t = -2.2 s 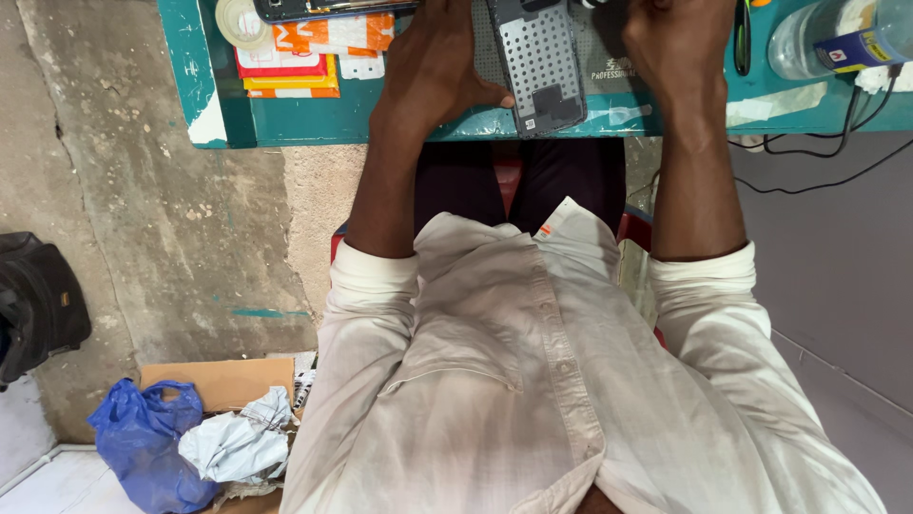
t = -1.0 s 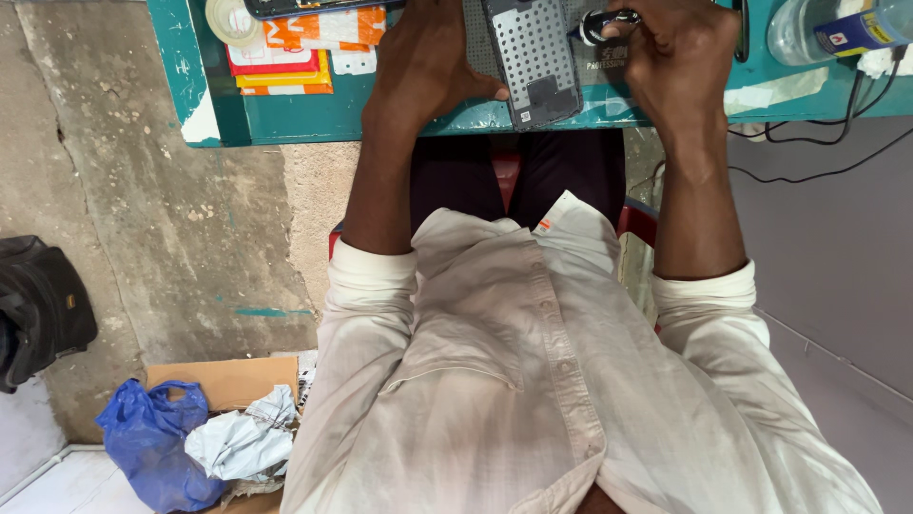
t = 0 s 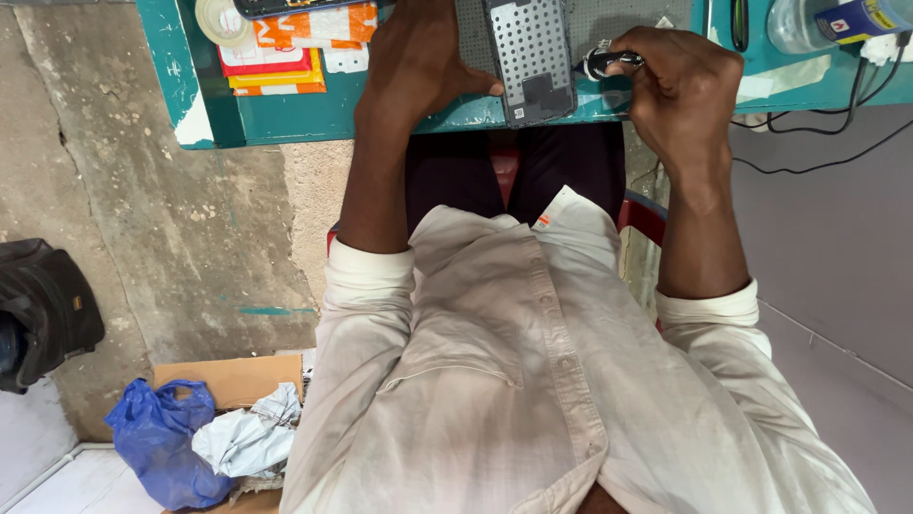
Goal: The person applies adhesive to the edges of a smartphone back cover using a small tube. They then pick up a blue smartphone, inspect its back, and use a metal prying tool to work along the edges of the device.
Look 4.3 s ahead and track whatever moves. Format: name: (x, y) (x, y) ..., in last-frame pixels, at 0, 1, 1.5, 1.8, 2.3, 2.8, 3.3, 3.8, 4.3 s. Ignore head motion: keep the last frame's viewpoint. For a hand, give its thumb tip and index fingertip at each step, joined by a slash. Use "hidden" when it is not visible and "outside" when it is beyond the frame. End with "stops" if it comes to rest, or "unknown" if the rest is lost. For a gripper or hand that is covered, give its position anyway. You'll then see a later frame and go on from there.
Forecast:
gray perforated phone back cover: (531, 41) (534, 57) (534, 61) (534, 69) (534, 83) (534, 83) (534, 83) (534, 83) (524, 83)
black and blue adhesive tube: (612, 63) (611, 103) (610, 118) (635, 110) (600, 128) (593, 128) (579, 127) (553, 120) (538, 119)
small blue tube cap: hidden hidden hidden hidden (428, 59) (422, 68) (425, 74) (449, 93) (456, 94)
left hand: (492, 90)/(451, 7) (490, 92)/(456, 23) (492, 91)/(458, 30) (483, 73)/(460, 42) (439, 57)/(442, 65) (441, 68)/(444, 73) (443, 74)/(446, 76) (462, 99)/(467, 64) (466, 102)/(474, 61)
right hand: (658, 58)/(621, 46) (652, 103)/(622, 85) (651, 113)/(619, 101) (644, 100)/(644, 88) (635, 132)/(613, 110) (629, 126)/(604, 109) (615, 125)/(588, 109) (578, 113)/(561, 101) (562, 110)/(545, 102)

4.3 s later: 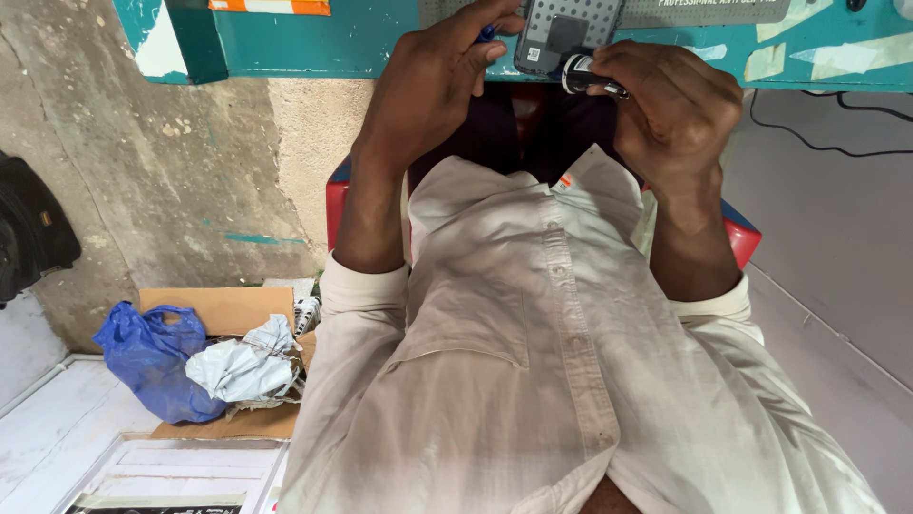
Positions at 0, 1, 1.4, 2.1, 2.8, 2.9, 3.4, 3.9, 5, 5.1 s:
black and blue adhesive tube: (589, 77) (585, 76) (592, 77) (615, 78) (611, 79) (614, 79) (604, 76) (562, 75) (573, 78) (579, 76)
small blue tube cap: (486, 33) (528, 47) (523, 44) (522, 41) (523, 39) (523, 38) (520, 39) (514, 38) stops
left hand: (499, 44)/outside (535, 60)/(548, 10) (533, 56)/(548, 8) (531, 50)/(548, 7) (533, 49)/(547, 9) (531, 49)/(547, 11) (530, 49)/(546, 15) (526, 53)/(536, 24) (529, 46)/(534, 23) (526, 44)/(534, 22)
right hand: (620, 67)/(604, 57) (613, 67)/(595, 59) (635, 74)/(607, 62) (659, 76)/(632, 61) (659, 80)/(630, 63) (661, 81)/(632, 64) (640, 69)/(623, 60) (587, 63)/(576, 61) (607, 66)/(589, 64) (606, 65)/(593, 65)

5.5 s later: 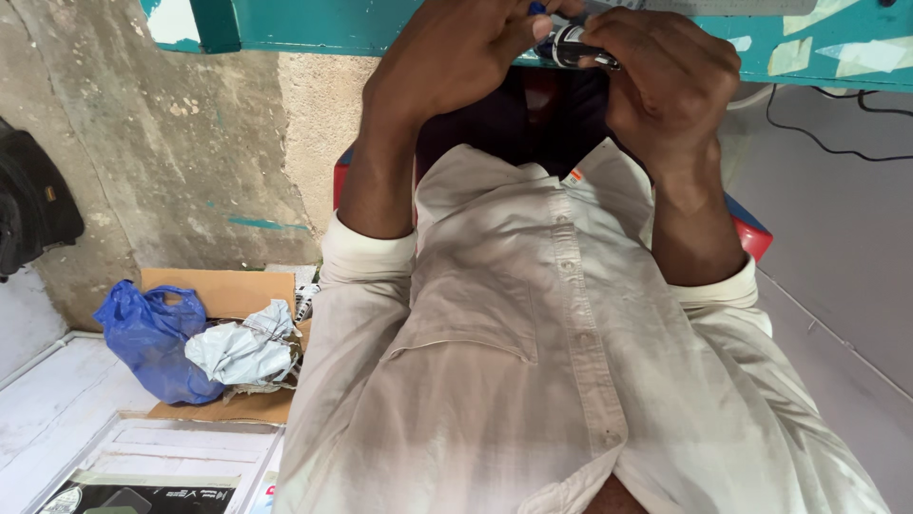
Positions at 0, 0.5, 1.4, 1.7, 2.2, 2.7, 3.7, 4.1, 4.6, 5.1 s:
gray perforated phone back cover: (601, 7) (565, 53) (566, 52) outside outside stops
black and blue adhesive tube: (579, 50) (581, 34) (581, 31) (596, 35) outside (790, 10) (759, 82) (744, 25) (788, 81) (742, 91)
small blue tube cap: (536, 9) (536, 10) (535, 9) (532, 8) outside outside (605, 77) (581, 75) (593, 81) (638, 82)
left hand: (546, 25)/(521, 20) (545, 26)/(518, 20) (546, 25)/(531, 10) (543, 22)/outside outside outside (626, 104)/(640, 61) (596, 94)/(610, 59) (616, 99)/(630, 64) (670, 103)/(689, 62)
right hand: (603, 41)/(597, 37) (625, 35)/(600, 19) (633, 34)/(599, 13) (628, 31)/(618, 15) outside (838, 16)/(805, 14) (765, 83)/(782, 52) (752, 36)/(773, 14) (796, 81)/(811, 55) (753, 89)/(754, 64)

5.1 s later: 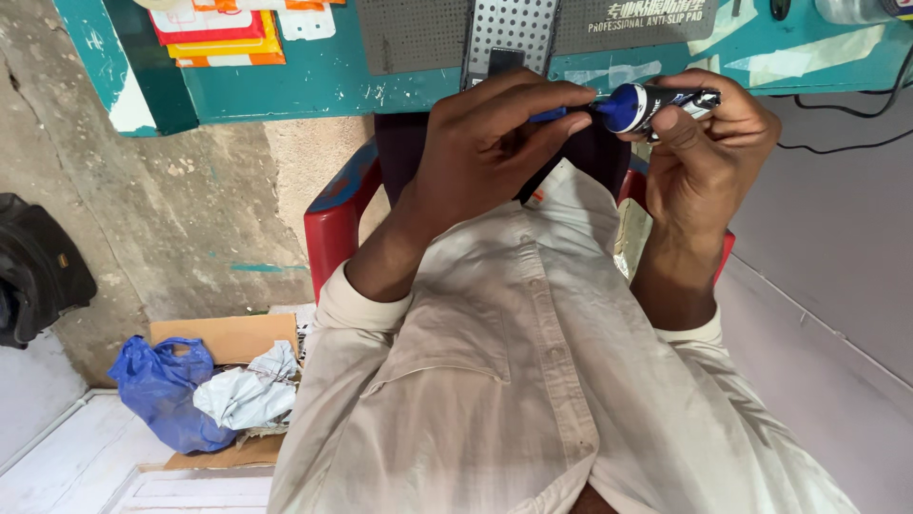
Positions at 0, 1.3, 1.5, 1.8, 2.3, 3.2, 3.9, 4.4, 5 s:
black and blue adhesive tube: (658, 107) (661, 119) (662, 118) (661, 118) (652, 113) (649, 114) (655, 115) (634, 125) (609, 139)
small blue tube cap: (549, 114) (470, 102) (479, 110) (494, 123) (418, 165) (392, 138) hidden hidden (494, 151)
left hand: (583, 129)/(588, 93) (496, 84)/(495, 73) (505, 87)/(509, 91) (545, 125)/(539, 72) (394, 204)/(461, 152) (435, 131)/(405, 65) (385, 131)/(379, 77) (458, 175)/(454, 120) (513, 157)/(496, 136)
right hand: (665, 104)/(665, 81) (669, 111)/(666, 101) (670, 110)/(668, 100) (668, 111)/(669, 94) (656, 109)/(652, 102) (650, 111)/(645, 101) (659, 110)/(648, 108) (643, 122)/(641, 107) (595, 137)/(623, 111)

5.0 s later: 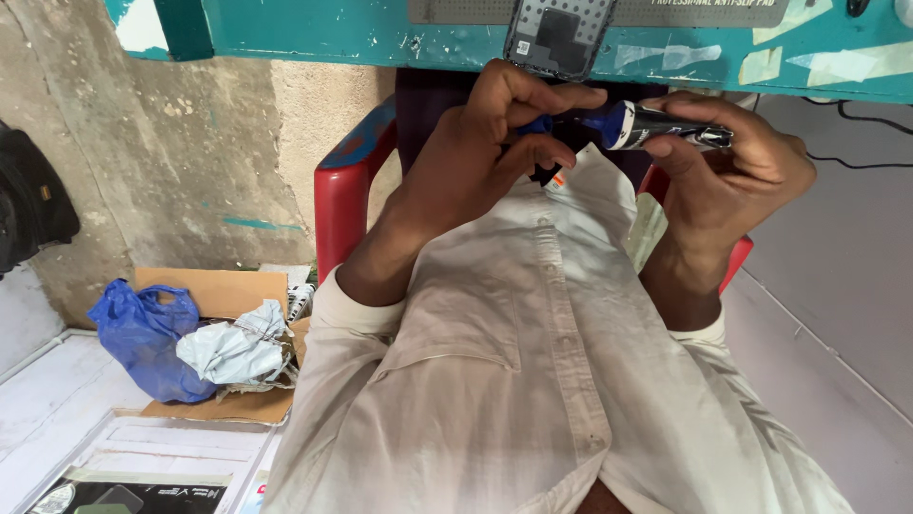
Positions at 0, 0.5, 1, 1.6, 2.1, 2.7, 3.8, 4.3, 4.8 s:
black and blue adhesive tube: (658, 128) (657, 131) (655, 130) (655, 130) (656, 133) (652, 133) (650, 134) (649, 149) (650, 148)
small blue tube cap: (535, 127) (542, 129) (541, 129) (541, 131) (540, 132) (539, 132) (540, 136) (539, 152) (542, 151)
left hand: (554, 136)/(539, 111) (562, 139)/(550, 110) (560, 140)/(550, 110) (566, 143)/(551, 111) (570, 152)/(548, 113) (571, 154)/(549, 114) (573, 159)/(548, 116) (568, 176)/(553, 135) (572, 177)/(559, 130)
right hand: (643, 125)/(678, 100) (647, 130)/(676, 101) (644, 129)/(676, 100) (642, 135)/(676, 100) (642, 137)/(675, 103) (640, 135)/(674, 101) (636, 131)/(671, 103) (632, 137)/(665, 117) (639, 135)/(665, 112)

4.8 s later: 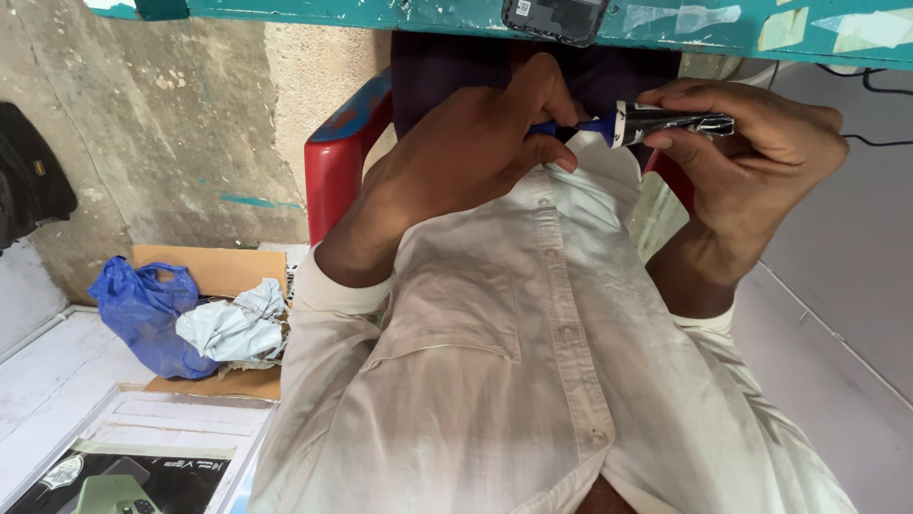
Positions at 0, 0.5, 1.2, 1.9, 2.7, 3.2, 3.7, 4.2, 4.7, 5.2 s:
gray perforated phone back cover: (555, 16) (555, 16) (555, 16) (555, 16) (555, 16) (555, 16) (555, 16) (555, 16) outside outside
black and blue adhesive tube: (659, 124) (657, 123) (648, 135) (644, 111) (671, 91) (642, 111) (657, 94) outside outside outside
small blue tube cap: (542, 128) (541, 127) (541, 126) (585, 119) hidden hidden hidden outside outside outside
left hand: (574, 157)/(560, 106) (578, 159)/(550, 97) (576, 151)/(552, 97) (595, 145)/(616, 62) (602, 89)/(620, 64) (566, 108)/(592, 74) (572, 104)/(600, 58) outside outside outside
right hand: (647, 110)/(676, 85) (647, 109)/(674, 86) (629, 132)/(665, 116) (637, 100)/(659, 76) (656, 92)/(679, 61) (649, 92)/(636, 72) (661, 86)/(672, 63) outside outside (611, 7)/outside

